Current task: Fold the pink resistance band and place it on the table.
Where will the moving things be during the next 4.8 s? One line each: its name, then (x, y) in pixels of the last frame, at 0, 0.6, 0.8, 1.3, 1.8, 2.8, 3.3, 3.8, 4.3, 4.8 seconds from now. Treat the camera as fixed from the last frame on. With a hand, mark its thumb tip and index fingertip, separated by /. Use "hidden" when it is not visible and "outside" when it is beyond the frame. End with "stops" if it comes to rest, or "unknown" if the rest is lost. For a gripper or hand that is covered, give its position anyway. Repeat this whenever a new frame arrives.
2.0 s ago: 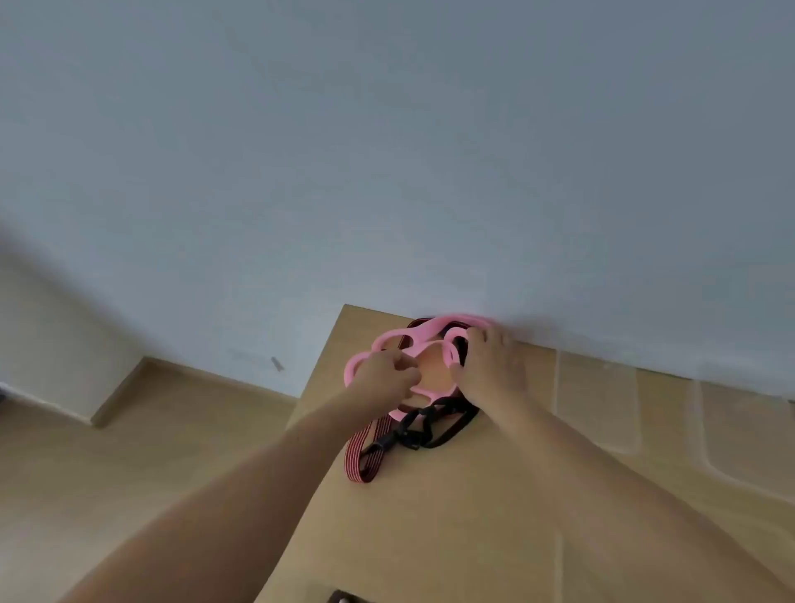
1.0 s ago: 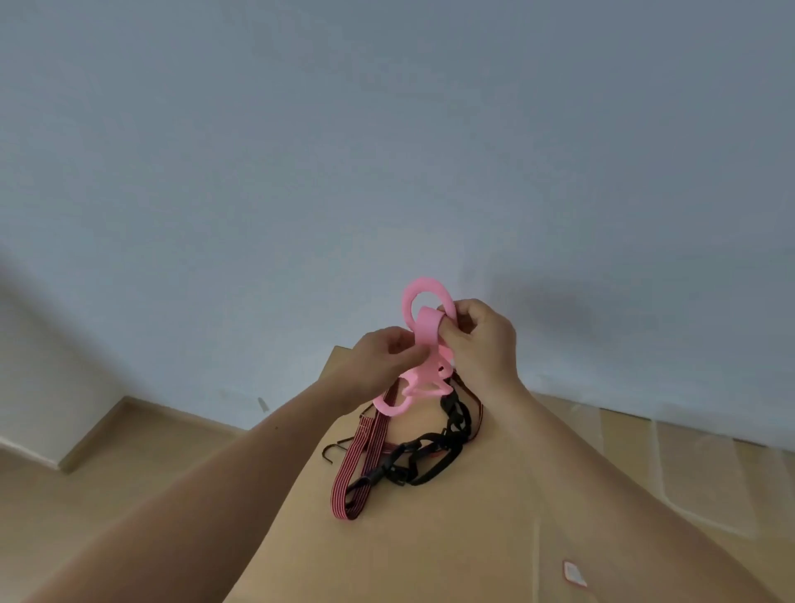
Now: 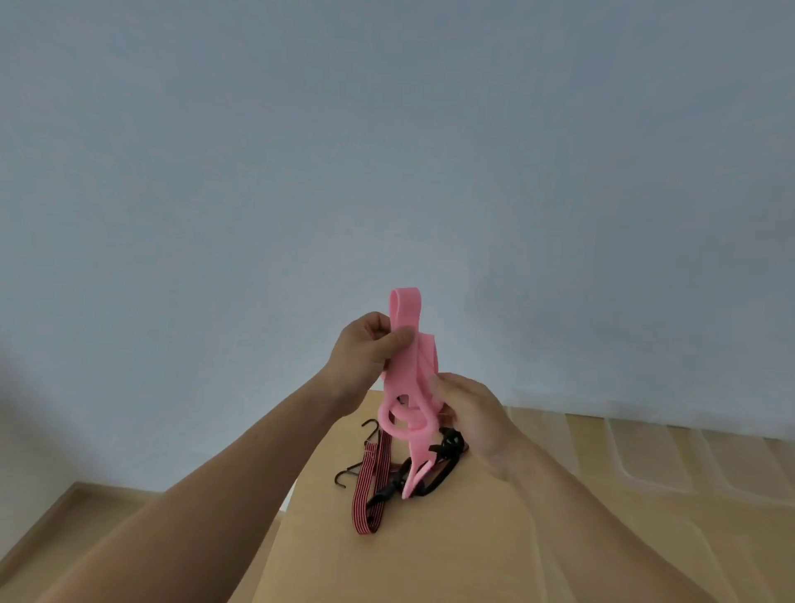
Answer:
pink resistance band with loop handles: (404, 358) (376, 359) (373, 344) (390, 370) (414, 408) (520, 505) (562, 564) (557, 565) (557, 556) (552, 526)
pink resistance band with loop handles: (426, 410) (442, 408) (441, 409) (439, 412) (434, 418) (553, 513) (612, 552) (605, 551) (599, 544) (568, 511)
left hand: (410, 330)/(401, 340) (358, 324)/(359, 339) (373, 330)/(370, 345) (391, 332)/(390, 345) (417, 349)/(429, 366) (536, 484)/(527, 456) (578, 534)/(559, 512) (561, 548)/(543, 502) (560, 550)/(551, 526) (442, 450)/(440, 433)
right hand: (428, 373)/(410, 391) (438, 375)/(425, 382) (434, 376)/(427, 370) (447, 356)/(442, 347) (430, 355)/(443, 344) (539, 500)/(539, 497) (586, 544)/(589, 562) (579, 538)/(588, 527) (575, 543)/(574, 549) (490, 477)/(479, 457)

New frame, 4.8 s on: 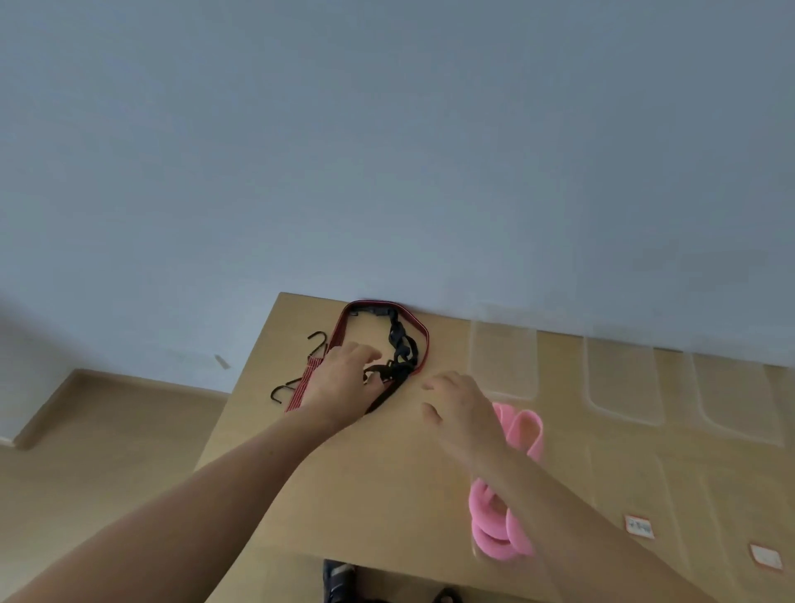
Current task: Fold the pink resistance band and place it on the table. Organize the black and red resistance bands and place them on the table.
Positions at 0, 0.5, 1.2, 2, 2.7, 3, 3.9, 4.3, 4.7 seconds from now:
black elastic cord with hooks: (395, 361) (374, 372) (370, 277) (346, 296) (315, 344) (319, 356) (319, 281) (343, 202) (370, 180)
red striped elastic band with hooks: (333, 342) (333, 342) (333, 342) (333, 342) (340, 383) (340, 383) (363, 320) (380, 199) (399, 195)
left hand: (377, 371)/(379, 351) (356, 397)/(357, 351) (330, 233)/(340, 242) (352, 306)/(347, 315) (313, 351)/(312, 347) (314, 359)/(314, 354) (323, 283)/(320, 294) (362, 209)/(345, 213) (384, 197)/(370, 205)
right hand: (427, 401)/(420, 379) (379, 368)/(370, 354) (362, 290)/(365, 276) (373, 262)/(375, 257) (400, 356)/(429, 340) (339, 346)/(360, 336) (367, 277)/(363, 266) (370, 154)/(359, 148) (390, 147)/(382, 136)

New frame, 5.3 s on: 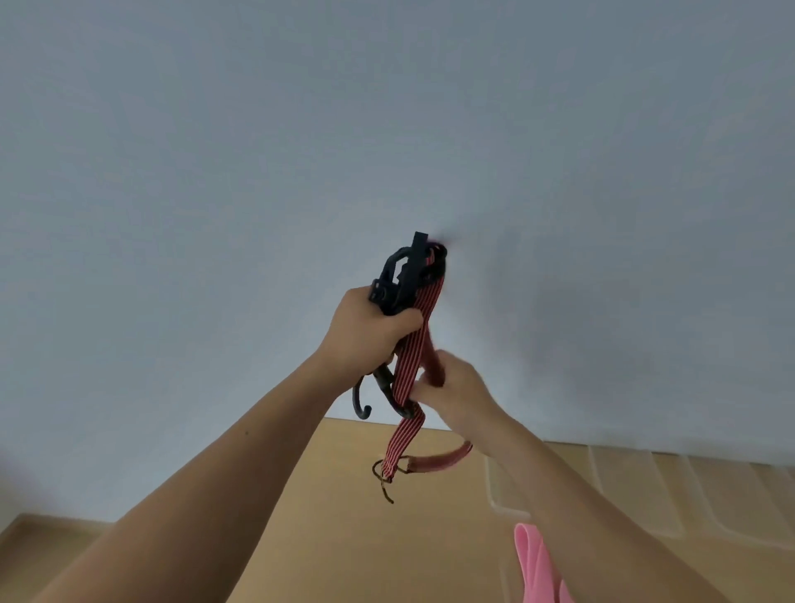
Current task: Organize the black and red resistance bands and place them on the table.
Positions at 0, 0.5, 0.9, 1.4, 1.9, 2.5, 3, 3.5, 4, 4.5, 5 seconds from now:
black elastic cord with hooks: (395, 305) (382, 314) (385, 305) (386, 309) (376, 360) (455, 378) (689, 425) outside outside outside outside
red striped elastic band with hooks: (416, 361) (411, 384) (416, 385) (416, 358) (428, 364) (503, 385) outside outside outside outside outside
left hand: (413, 319)/(393, 331) (403, 324)/(386, 338) (406, 312)/(391, 323) (413, 314)/(414, 320) (407, 367)/(409, 370) (485, 405)/(467, 411) (762, 463)/(756, 475) outside outside outside outside/(778, 559)
right hand: (402, 382)/(408, 372) (406, 420)/(403, 425) (408, 401)/(395, 404) (421, 335)/(399, 319) (439, 319)/(430, 304) (553, 343)/(541, 336) (783, 497)/(694, 471) outside outside outside outside

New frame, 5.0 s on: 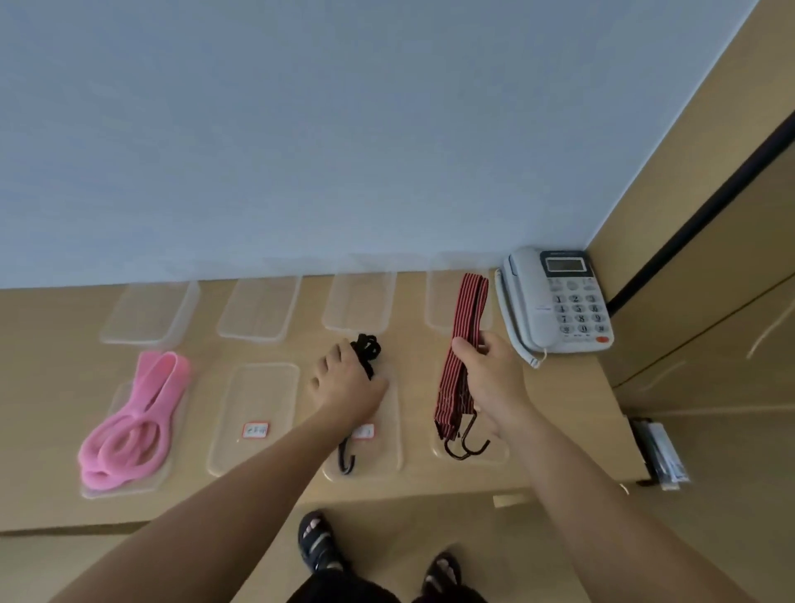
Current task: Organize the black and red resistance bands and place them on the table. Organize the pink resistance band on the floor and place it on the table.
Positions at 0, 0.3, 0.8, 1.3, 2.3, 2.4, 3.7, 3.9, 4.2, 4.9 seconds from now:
red striped elastic band with hooks: (461, 361) (513, 377) (496, 377) (500, 372) hidden hidden hidden hidden hidden hidden
left hand: (377, 375)/(345, 343) (437, 377)/(422, 342) (475, 390)/(484, 380) (478, 392)/(484, 377) outside outside outside outside outside outside
right hand: (457, 340)/(454, 351) (508, 353)/(505, 364) (493, 365)/(503, 371) (507, 375)/(510, 379) outside outside outside outside outside outside

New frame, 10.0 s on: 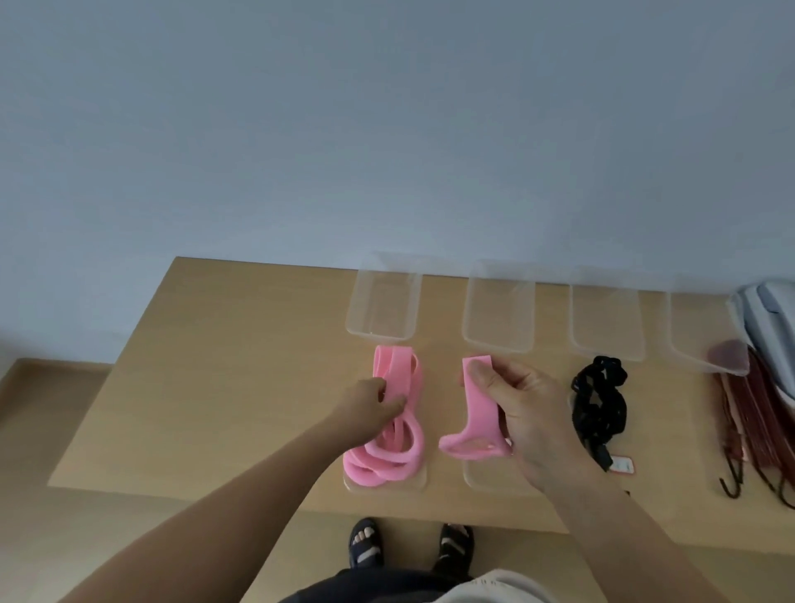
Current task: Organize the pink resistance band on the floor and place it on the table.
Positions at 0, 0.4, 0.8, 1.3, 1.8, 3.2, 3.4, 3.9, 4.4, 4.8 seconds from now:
pink resistance band with angular handles: (479, 414) (496, 410) (512, 438) (505, 422) (492, 417) hidden hidden hidden hidden hidden
left hand: (401, 396)/(388, 411) (434, 378)/(430, 356) (505, 424)/(510, 431) (499, 406)/(513, 390) (477, 420)/(479, 398) outside outside unknown
right hand: (472, 370)/(463, 363) (499, 356)/(484, 354) (526, 363)/(526, 350) (514, 407)/(508, 377) (505, 416)/(499, 407) outside outside unknown

